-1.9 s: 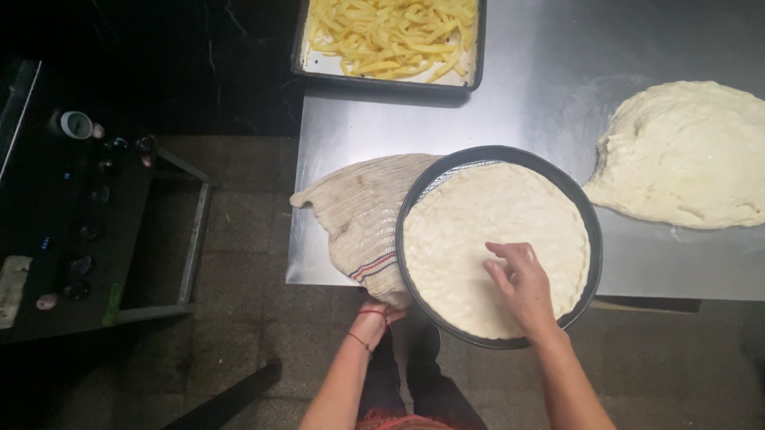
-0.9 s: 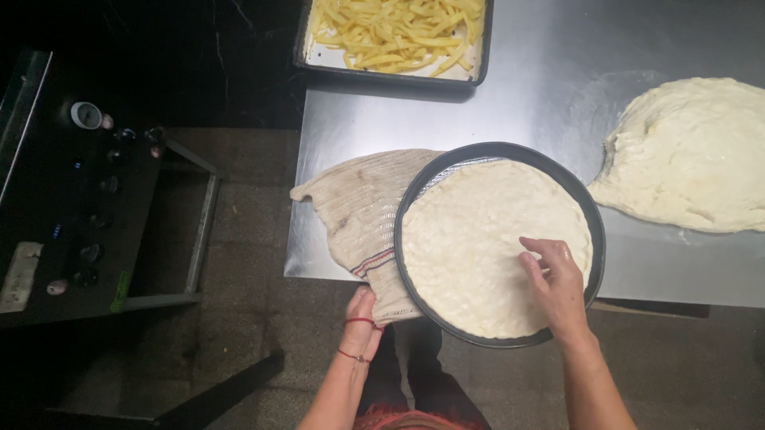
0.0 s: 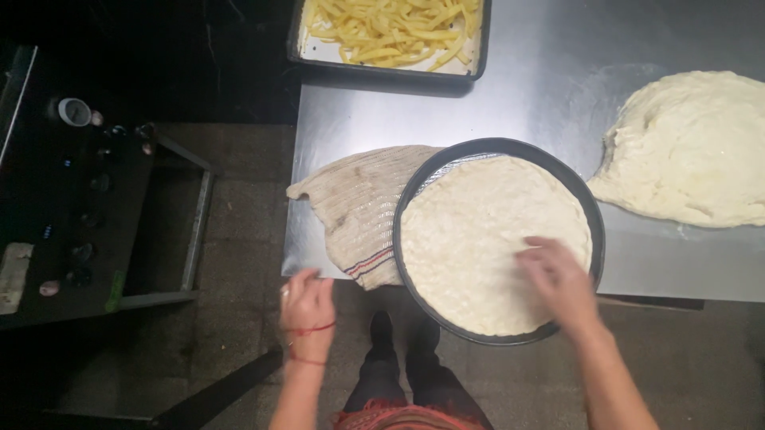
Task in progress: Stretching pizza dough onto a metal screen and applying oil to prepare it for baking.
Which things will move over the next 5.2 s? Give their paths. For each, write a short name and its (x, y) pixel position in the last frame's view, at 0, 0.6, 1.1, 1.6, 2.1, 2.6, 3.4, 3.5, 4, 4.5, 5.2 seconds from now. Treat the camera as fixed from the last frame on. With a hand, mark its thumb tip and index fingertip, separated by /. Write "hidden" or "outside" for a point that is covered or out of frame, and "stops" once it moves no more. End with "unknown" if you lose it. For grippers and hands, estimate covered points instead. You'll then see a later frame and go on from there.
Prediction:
round black pizza pan with dough: (498, 241) (514, 246) (516, 256) (517, 262) (519, 271) (513, 264) (522, 268) (525, 266) (512, 263) (520, 274) (514, 273)
left hand: (331, 281)/(325, 286) (413, 224)/(410, 217) (412, 232)/(411, 229) (419, 278)/(411, 276) (422, 248)/(416, 229) (414, 246)/(413, 230) (420, 237)/(417, 227) (420, 239)/(417, 228) (410, 253)/(406, 243) (415, 243)/(413, 232) (413, 260)/(406, 254)
right hand: (524, 263)/(519, 259) (439, 305)/(424, 276) (426, 263)/(423, 234) (483, 250)/(476, 223) (437, 298)/(433, 264) (427, 245)/(433, 216) (432, 263)/(432, 237) (433, 252)/(435, 226) (459, 219)/(456, 198) (430, 283)/(424, 255) (466, 208)/(467, 186)

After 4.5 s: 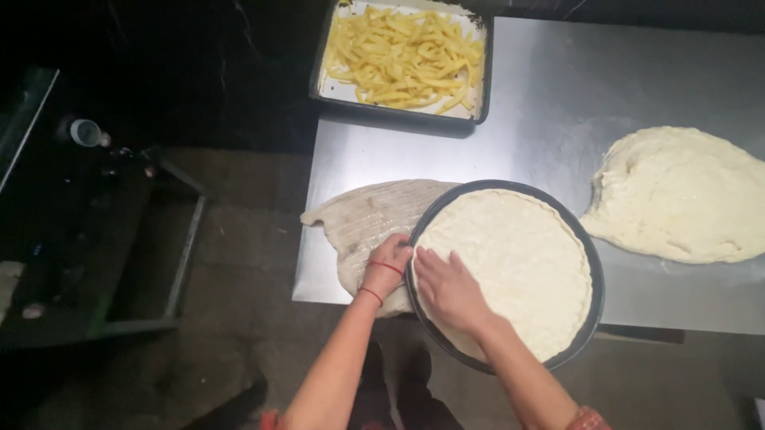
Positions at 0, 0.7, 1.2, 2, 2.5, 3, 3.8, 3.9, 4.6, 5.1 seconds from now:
round black pizza pan with dough: (504, 277) (499, 277) (496, 283) (492, 271) (481, 263) (492, 266) (490, 274) (490, 267) (489, 277) (491, 279)
left hand: (408, 249)/(406, 239) (406, 265)/(399, 259) (404, 249)/(403, 241) (400, 257)/(395, 245) (389, 249)/(378, 230) (398, 234)/(397, 218) (397, 243)/(397, 227) (398, 242)/(398, 226) (395, 252)/(392, 236) (397, 253)/(395, 237)
right hand: (421, 284)/(417, 259) (457, 217)/(458, 197) (437, 230)/(448, 205) (528, 228)/(525, 211) (501, 314)/(501, 277) (454, 299)/(467, 256) (420, 249)/(424, 217) (411, 267)/(411, 237) (451, 225)/(452, 204) (439, 257)/(449, 226)

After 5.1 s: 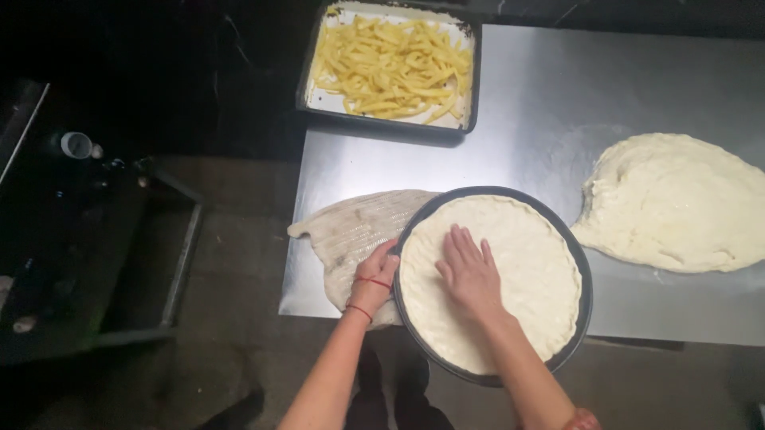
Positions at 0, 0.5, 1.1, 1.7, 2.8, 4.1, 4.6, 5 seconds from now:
round black pizza pan with dough: (493, 285) (494, 289) (493, 288) (481, 283) (473, 263) (480, 278) (480, 274) (483, 260)
left hand: (398, 260)/(396, 244) (399, 263)/(398, 247) (394, 270)/(394, 250) (386, 271)/(385, 253) (383, 281)/(378, 261) (387, 262)/(388, 244) (385, 260)/(386, 246) (386, 249)/(387, 234)
right hand: (440, 263)/(449, 233) (423, 249)/(437, 218) (448, 248)/(456, 221) (440, 223)/(451, 200) (512, 274)/(516, 244) (420, 229)/(429, 202) (479, 214)/(479, 197) (518, 221)/(520, 202)

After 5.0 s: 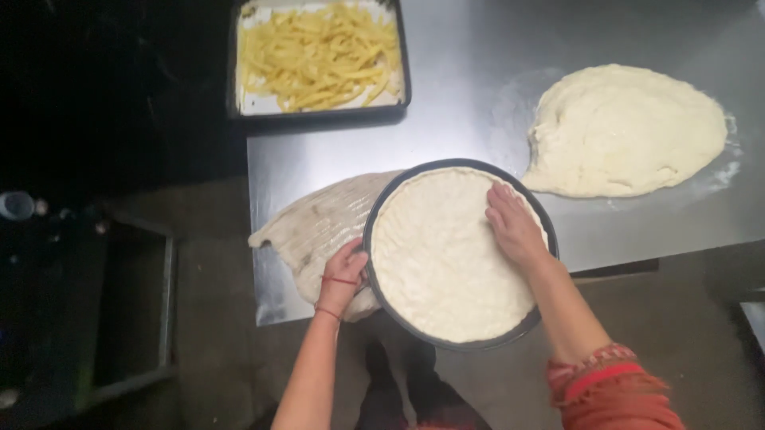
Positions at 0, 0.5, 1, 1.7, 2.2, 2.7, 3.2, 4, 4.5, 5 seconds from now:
round black pizza pan with dough: (460, 253) (444, 259) (452, 261) (469, 280) (469, 298) (454, 300) (451, 295) (463, 291) (477, 284) (478, 295)
left hand: (364, 253)/(364, 238) (362, 343)/(369, 337) (400, 336)/(403, 339) (421, 363)/(423, 364) (412, 386)/(410, 391) (395, 390)/(387, 402) (392, 384)/(390, 389) (401, 381)/(398, 383) (419, 366)/(415, 369) (416, 371)/(415, 365)
right hand: (489, 211)/(489, 192) (579, 279)/(579, 263) (598, 273)/(601, 244) (534, 337)/(534, 319) (560, 327)/(564, 321) (535, 327)/(528, 310) (538, 331)/(528, 315) (488, 306)/(530, 281) (507, 266)/(527, 245) (486, 239)/(503, 213)

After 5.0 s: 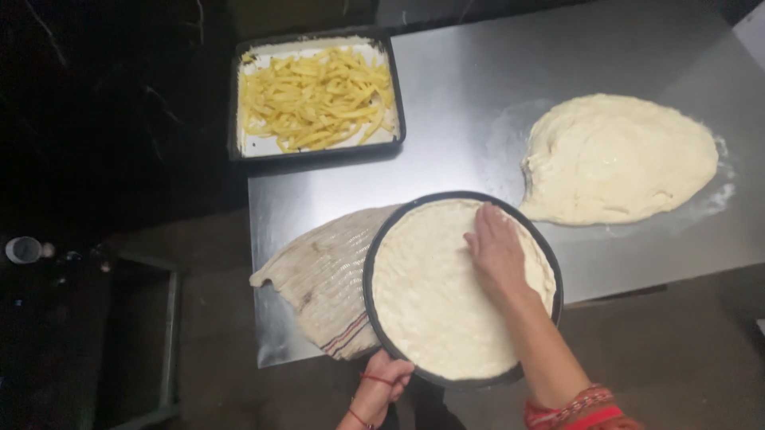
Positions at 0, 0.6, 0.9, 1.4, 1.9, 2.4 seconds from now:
left hand: (411, 367)/(410, 362) (407, 352)/(405, 356) (403, 346)/(405, 361) stops
right hand: (469, 236)/(484, 210) (428, 235)/(438, 207) (400, 239)/(403, 215) (391, 287)/(394, 255) (395, 325)/(388, 293) (391, 296)/(388, 269)

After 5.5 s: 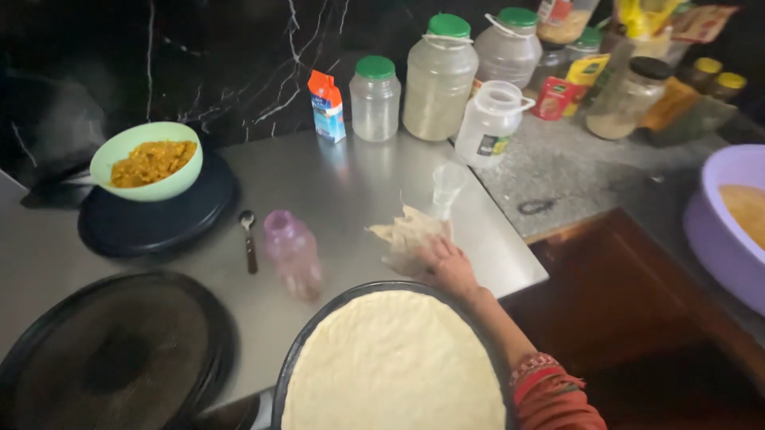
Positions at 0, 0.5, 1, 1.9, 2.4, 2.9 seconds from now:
round black pizza pan with dough: hidden hidden (423, 234) (431, 215) stops
small crumpled beige rag: (410, 241) (440, 198) (464, 174) hidden hidden hidden
right hand: (423, 276)/(421, 251) (455, 216)/(448, 204) (479, 179)/(473, 178) (407, 351)/(402, 342) (378, 422)/(378, 417) outside

